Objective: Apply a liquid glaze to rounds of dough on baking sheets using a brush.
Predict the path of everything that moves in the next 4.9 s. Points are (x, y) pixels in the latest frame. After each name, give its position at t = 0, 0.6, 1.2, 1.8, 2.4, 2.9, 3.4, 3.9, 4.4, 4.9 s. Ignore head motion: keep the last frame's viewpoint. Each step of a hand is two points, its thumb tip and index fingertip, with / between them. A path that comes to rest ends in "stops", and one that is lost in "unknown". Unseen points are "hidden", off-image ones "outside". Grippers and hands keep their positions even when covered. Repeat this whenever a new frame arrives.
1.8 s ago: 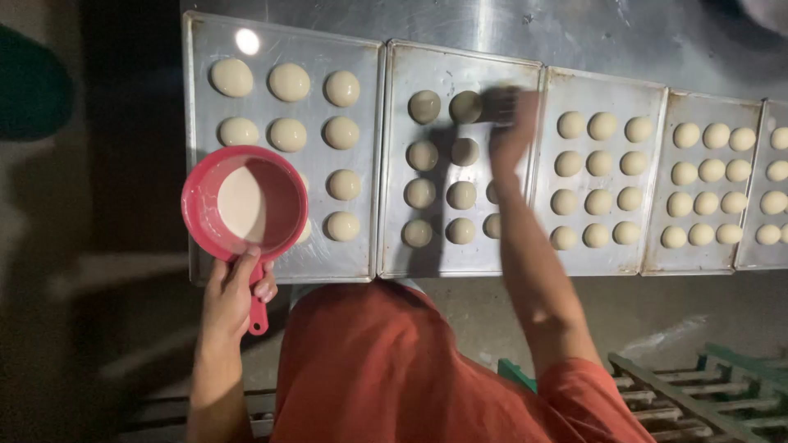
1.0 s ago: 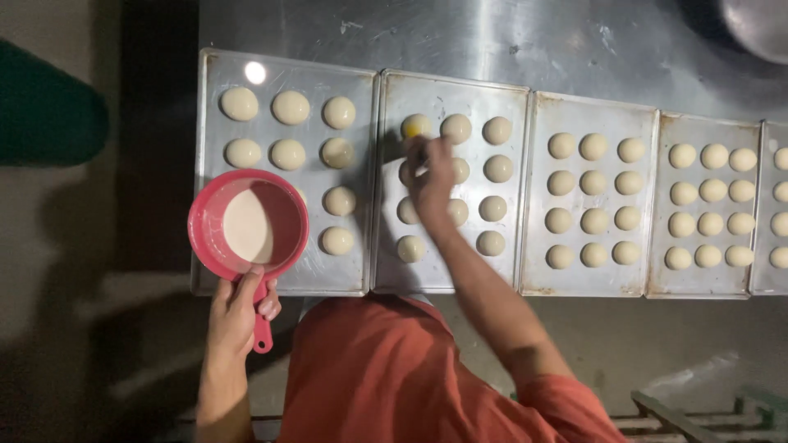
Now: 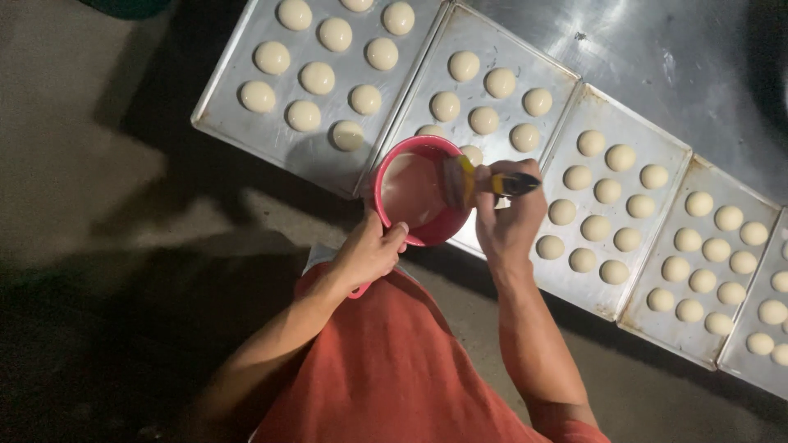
pink plastic dipper with handle: (422, 192) (444, 201) (440, 213) (342, 194) (328, 153) (354, 141) (385, 144) (373, 138) (365, 139) (358, 134)
yellow-handled brush: (480, 182) (481, 186) (502, 194) (543, 107) (669, 33) (556, 221) (533, 230) (485, 234) (455, 173) (544, 166)
left hand: (404, 224)/(396, 203) (427, 238)/(388, 202) (430, 238)/(425, 233) (344, 229)/(346, 231) (332, 194)/(334, 192) (352, 180)/(355, 179) (372, 179)/(374, 184) (360, 174)/(361, 178) (354, 176)/(356, 182) (349, 171)/(351, 180)
right hand: (480, 170)/(491, 173) (478, 195)/(491, 190) (551, 190)/(535, 194) (544, 123)/(551, 122) (677, 29)/(685, 28) (575, 238)/(577, 234) (567, 232)/(565, 234) (517, 243)/(518, 242) (470, 185)/(475, 180) (553, 180)/(561, 175)

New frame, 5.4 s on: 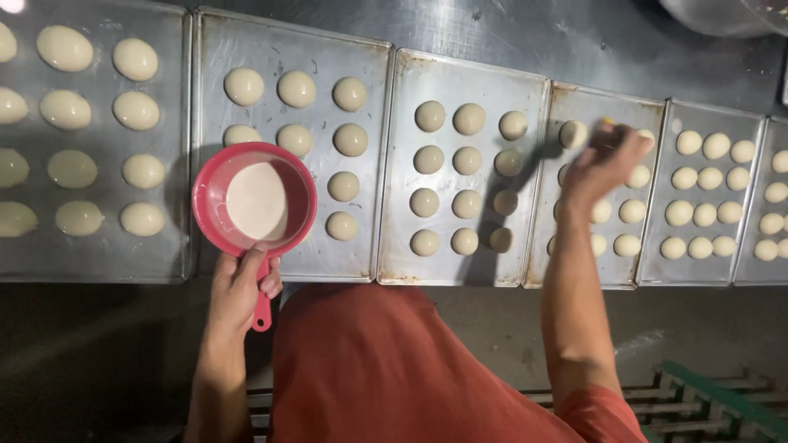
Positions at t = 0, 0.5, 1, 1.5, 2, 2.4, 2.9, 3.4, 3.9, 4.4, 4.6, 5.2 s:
pink plastic dipper with handle: (255, 202) (247, 209) (292, 181) (378, 206) (375, 217) (390, 220) (383, 220) (340, 234) (205, 239) (221, 205) (241, 161) (304, 138)
yellow-handled brush: (603, 133) (548, 111) (719, 137) (401, 199) (413, 210) (402, 221) (412, 215) (474, 12) (495, 71) (488, 145) (520, 181) (599, 179)
left hand: (261, 244)/(268, 250) (256, 251)/(262, 253) (294, 226)/(295, 224) (372, 248)/(361, 234) (375, 257)/(360, 256) (387, 255)/(361, 246) (381, 256)/(363, 237) (346, 276)/(345, 270) (233, 280)/(240, 276) (242, 247)/(249, 242) (255, 207)/(262, 205) (306, 182)/(308, 183)
right hand: (594, 138)/(596, 129) (575, 97)/(585, 99) outside/(770, 156) (401, 194)/(414, 191) (416, 198)/(426, 196) (395, 228)/(404, 221) (448, 198)/(443, 199) (487, 37)/(488, 24) (502, 48)/(507, 51) (515, 163)/(503, 153) (540, 184)/(542, 183) (597, 179)/(599, 180)

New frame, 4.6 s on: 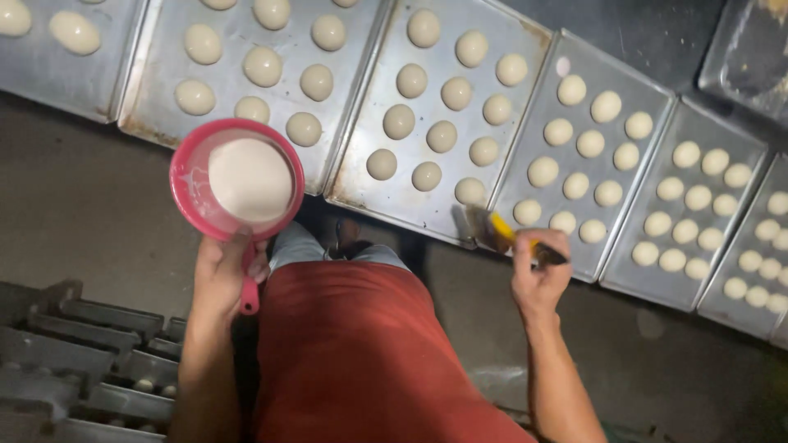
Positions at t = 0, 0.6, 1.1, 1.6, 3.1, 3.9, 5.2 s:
pink plastic dipper with handle: (236, 182) (300, 166) (291, 163) (275, 151) (284, 153) (312, 169) (368, 190)
yellow-handled brush: (502, 231) (582, 233) (568, 229) (525, 183) (559, 113) (332, 149) (370, 196)
left hand: (245, 227)/(251, 225) (297, 209)/(299, 208) (292, 206)/(296, 212) (275, 197)/(283, 199) (286, 201)/(292, 198) (308, 216)/(295, 189) (356, 226)/(337, 210)
right hand: (522, 237)/(523, 237) (580, 233)/(582, 234) (570, 225)/(573, 227) (538, 181)/(540, 186) (568, 115)/(574, 101) (334, 139)/(346, 142) (402, 185)/(400, 185)

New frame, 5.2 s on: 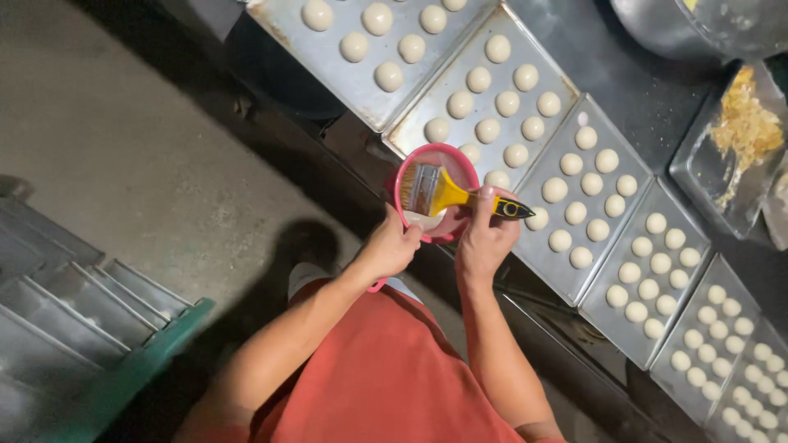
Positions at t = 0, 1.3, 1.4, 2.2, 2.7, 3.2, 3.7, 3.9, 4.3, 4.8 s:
pink plastic dipper with handle: (433, 197) (459, 200) (455, 195) (313, 159) (332, 137) (347, 129) (407, 126) (418, 132) (411, 136) (402, 129)
yellow-handled brush: (453, 194) (499, 188) (493, 180) (522, 155) (598, 94) (564, 198) (501, 217) (609, 281) (509, 213) (540, 183)
left hand: (417, 224)/(396, 210) (442, 226)/(403, 194) (437, 222)/(400, 190) (315, 196)/(316, 198) (333, 175)/(336, 180) (346, 166)/(349, 169) (394, 159)/(393, 163) (400, 165)/(400, 166) (395, 167)/(395, 173) (391, 158)/(390, 160)
right hand: (488, 190)/(482, 192) (531, 181)/(529, 183) (539, 178)/(527, 181) (531, 172)/(534, 163) (617, 77)/(623, 81) (574, 226)/(576, 206) (535, 228)/(535, 227) (623, 281)/(618, 287) (529, 218)/(528, 219) (540, 207)/(546, 190)

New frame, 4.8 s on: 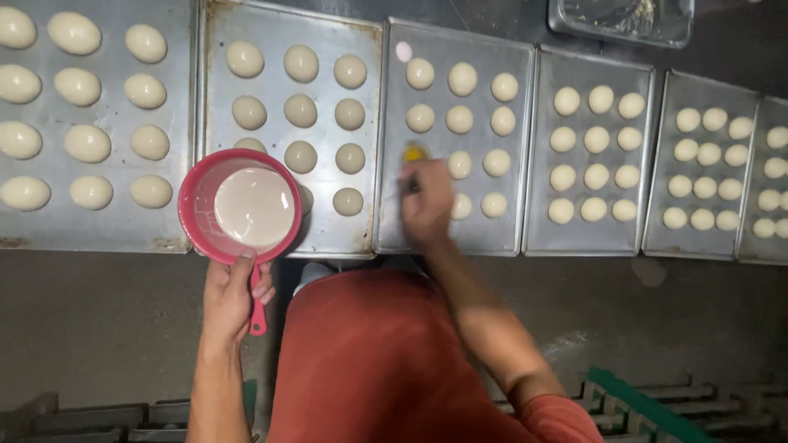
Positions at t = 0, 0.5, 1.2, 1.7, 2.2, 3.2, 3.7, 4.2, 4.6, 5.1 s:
pink plastic dipper with handle: (240, 209) (234, 203) (229, 210) (229, 206) (228, 212) (259, 259) (271, 261) (278, 253) (280, 246) (291, 240)
yellow-handled brush: (414, 160) (524, 101) (533, 69) (573, 43) (286, 123) (236, 255) (245, 261) (248, 255) (234, 261) (267, 249)
left hand: (250, 247)/(253, 246) (244, 246)/(250, 250) (243, 255)/(244, 253) (244, 252)/(250, 253) (243, 255)/(240, 250) (275, 297)/(245, 280) (281, 298)/(233, 288) (289, 289)/(240, 281) (292, 282)/(242, 276) (298, 280)/(252, 268)
right hand: (430, 182)/(422, 165) (515, 114)/(513, 106) (531, 73)/(531, 63) (557, 27)/(562, 31) (307, 107)/(317, 103) (240, 258)/(239, 243) (247, 265)/(253, 250) (256, 259)/(253, 246) (245, 272)/(239, 258) (276, 239)/(285, 231)

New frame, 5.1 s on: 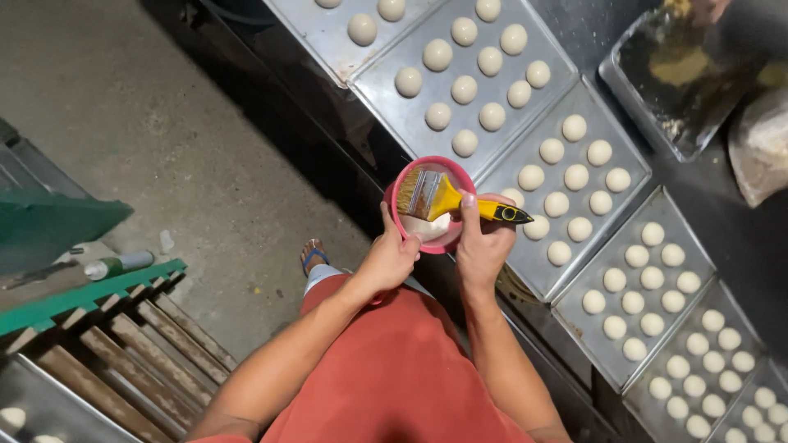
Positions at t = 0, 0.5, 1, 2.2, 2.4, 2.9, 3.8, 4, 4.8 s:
pink plastic dipper with handle: (430, 207) (424, 198) (398, 180) (443, 120) (477, 118) (479, 111) (463, 97) (465, 97) (468, 108)
yellow-handled brush: (451, 199) (531, 197) (623, 100) (633, 246) (584, 220) (582, 216) (690, 236) (645, 161) (614, 128)
left hand: (415, 238)/(377, 204) (413, 230)/(398, 203) (394, 212)/(387, 210) (435, 158)/(432, 160) (461, 153)/(459, 157) (463, 140)/(460, 143) (448, 130)/(444, 134) (450, 131)/(447, 135) (455, 143)/(450, 150)
right hand: (469, 197)/(474, 197) (567, 207)/(570, 204) (618, 110)/(630, 103) (633, 251)/(644, 249) (599, 233)/(606, 235) (583, 231)/(589, 227) (672, 223)/(678, 229) (632, 174)/(640, 172) (630, 133)/(631, 140)

